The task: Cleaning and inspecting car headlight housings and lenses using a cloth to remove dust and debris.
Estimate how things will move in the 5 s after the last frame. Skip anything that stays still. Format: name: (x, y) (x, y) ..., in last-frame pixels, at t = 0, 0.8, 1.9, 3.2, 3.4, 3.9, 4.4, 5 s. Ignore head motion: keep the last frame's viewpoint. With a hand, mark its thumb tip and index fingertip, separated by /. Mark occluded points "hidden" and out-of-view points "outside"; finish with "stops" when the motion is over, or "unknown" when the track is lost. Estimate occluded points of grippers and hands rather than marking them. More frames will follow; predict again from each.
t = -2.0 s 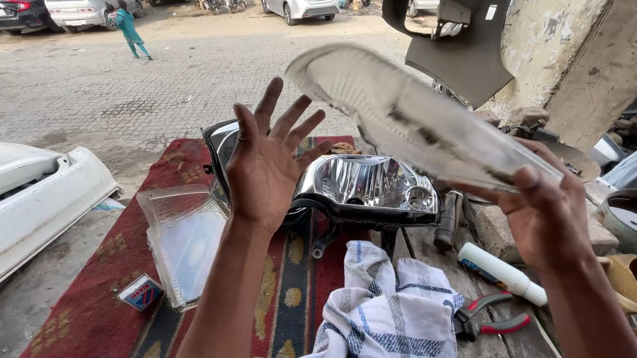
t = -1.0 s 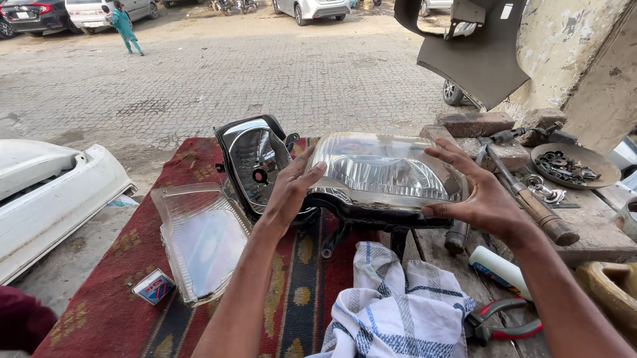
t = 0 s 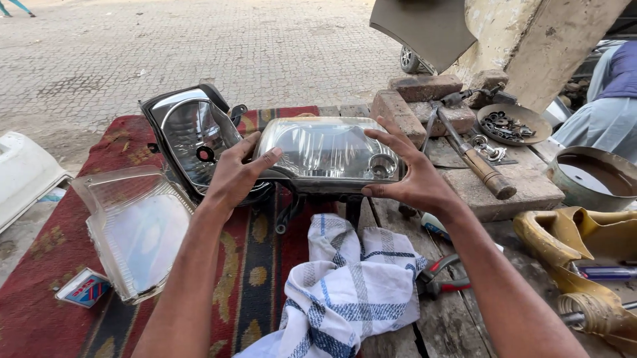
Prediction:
clear headlight lens cover: (330, 149) (338, 143) (349, 143) (350, 148) (349, 147) (345, 147) stops
black headlight housing with chrome reflector: (328, 171) (334, 158) (347, 144) (343, 150) (344, 149) (348, 149) stops
left hand: (285, 147)/(261, 130) (293, 149)/(261, 113) (307, 172)/(265, 109) (307, 168)/(265, 112) (306, 166)/(264, 111) (305, 164)/(263, 112) (303, 168)/(264, 114) (298, 158)/(263, 119)
right hand: (361, 196)/(366, 131) (393, 148)/(397, 147) (401, 161)/(414, 138) (399, 141)/(410, 115) (397, 141)/(407, 118) (398, 135)/(408, 119) (404, 127)/(411, 117) (389, 113)/(388, 123)

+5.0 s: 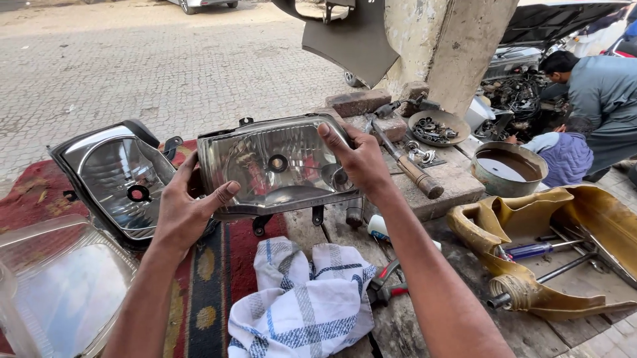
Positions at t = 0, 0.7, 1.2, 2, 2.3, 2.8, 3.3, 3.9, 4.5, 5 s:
clear headlight lens cover: (278, 165) (275, 163) (275, 160) (271, 160) (272, 161) (279, 160) (281, 167) (286, 176) (289, 170) (287, 156)
black headlight housing with chrome reflector: (278, 170) (277, 167) (276, 166) (275, 165) (276, 166) (279, 166) (280, 170) (280, 165) stops
left hand: (234, 184)/(195, 149) (235, 182)/(194, 150) (240, 182)/(194, 152) (238, 188)/(200, 149) (239, 186)/(209, 161) (241, 187)/(209, 160) (240, 200)/(211, 167) (243, 212)/(207, 170) (244, 209)/(209, 162) (211, 159)/(184, 135)
right hand: (317, 130)/(320, 139) (323, 133)/(336, 154) (322, 126)/(333, 155) (334, 132)/(344, 129) (336, 134)/(340, 129) (332, 133)/(340, 153) (321, 165)/(326, 141) (324, 192)/(324, 158) (334, 188)/(335, 146) (326, 145)/(334, 149)

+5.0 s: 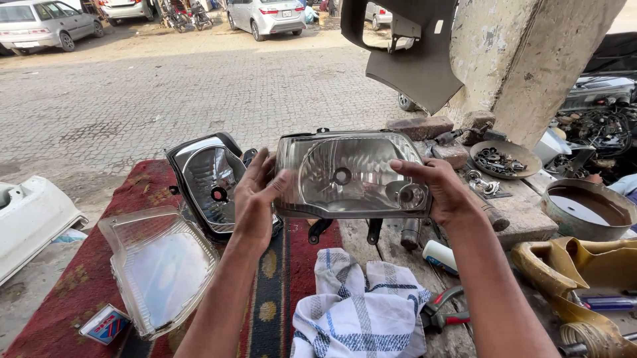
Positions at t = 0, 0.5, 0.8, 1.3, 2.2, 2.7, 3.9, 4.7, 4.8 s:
clear headlight lens cover: (353, 174) (365, 121) (361, 124) (349, 123) (340, 146) (341, 148) (324, 149) (322, 142) (322, 142)
black headlight housing with chrome reflector: (350, 179) (362, 129) (358, 130) (346, 131) (339, 159) (338, 161) (324, 163) (319, 159) (319, 159)
brown rag: hidden (311, 183) (308, 174) (316, 215) (313, 223) (315, 225) (311, 218) (328, 199) (351, 191)
left hand: (290, 171)/(266, 148) (271, 173)/(268, 161) (337, 211)/(332, 198) (333, 239)/(331, 237) (314, 225)/(316, 220) (319, 228)/(321, 226) (316, 221)/(319, 217) (319, 195)/(325, 168) (313, 193)/(315, 167)
right hand: (392, 168)/(397, 172) (407, 118)/(409, 132) (399, 119)/(406, 125) (386, 111)/(394, 124) (363, 128)/(379, 124) (373, 128)/(381, 128) (350, 127)/(368, 128) (339, 191)/(333, 174) (372, 170)/(362, 160)

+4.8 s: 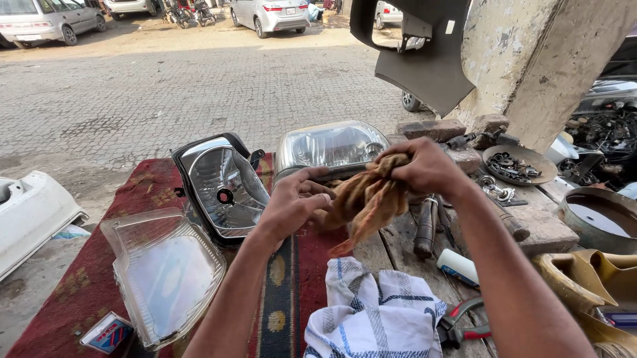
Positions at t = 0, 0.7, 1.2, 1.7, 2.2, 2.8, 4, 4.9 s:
black headlight housing with chrome reflector: (226, 191) (226, 191) (226, 191) (226, 191) (229, 191) (229, 183) (284, 217) (318, 217)
brown rag: (368, 199) (435, 204) (452, 210) (461, 207) stops
white towel with blue checks: (373, 314) (373, 314) (373, 314) (373, 314) (373, 314) (376, 318) (386, 288) (382, 336)
left hand: (327, 200)/(329, 171) (316, 185)/(320, 168) (270, 165)/(273, 148) (192, 169)/(164, 153) (208, 189)/(174, 181) (204, 189)/(183, 167) (299, 188)/(258, 131) (351, 183)/(332, 150)
right hand: (389, 176)/(377, 165) (435, 201)/(448, 201) (420, 188)/(440, 194) (349, 207)/(351, 201) (334, 244)/(335, 243) (368, 242)/(359, 247) (403, 193)/(384, 186) (341, 217)/(341, 191)

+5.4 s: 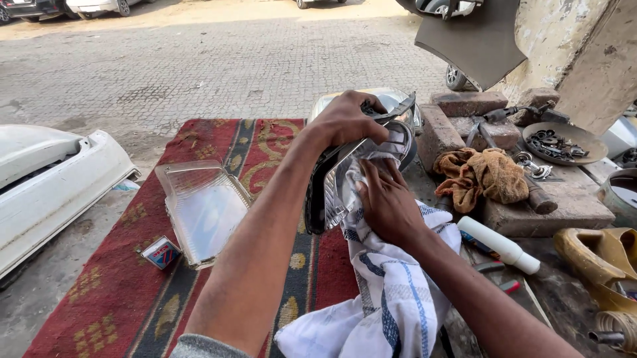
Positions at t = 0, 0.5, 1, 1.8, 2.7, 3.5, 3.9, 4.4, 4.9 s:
white towel with blue checks: (388, 278) (390, 290) (386, 293) (385, 287) (382, 290) (394, 271) (404, 266) (386, 292) (384, 296)
left hand: (385, 140)/(388, 120) (386, 144)/(389, 123) (380, 145)/(383, 121) (370, 141)/(379, 120) (364, 135)/(378, 116) (370, 139)/(387, 120) (373, 139)/(386, 122) (375, 144)/(393, 127) (379, 144)/(393, 124)
right hand: (357, 180)/(357, 159) (366, 180)/(361, 156) (357, 183)/(354, 157) (367, 180)/(363, 159) (360, 190)/(355, 170) (410, 187)/(402, 167) (432, 158)/(435, 149) (355, 203)/(349, 189) (348, 209)/(344, 195)

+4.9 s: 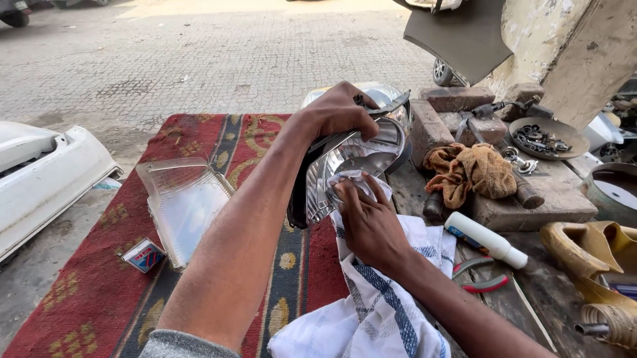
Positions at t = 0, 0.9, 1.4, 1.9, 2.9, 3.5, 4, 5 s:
white towel with blue checks: (376, 293) (382, 279) (378, 287) (374, 282) (369, 291) stops
left hand: (369, 139)/(383, 119) (364, 135)/(378, 119) (361, 132)/(372, 112) (360, 131)/(372, 115) (359, 133)/(368, 112) (362, 136)/(373, 114) (369, 144)/(382, 120) (362, 134)/(368, 112)
right hand: (339, 206)/(334, 192) (360, 201)/(340, 152) (374, 197)/(355, 156) (390, 200)/(383, 153) (327, 228)/(321, 178) (337, 219)/(328, 187) (329, 175)/(325, 174) (321, 179)/(319, 179)

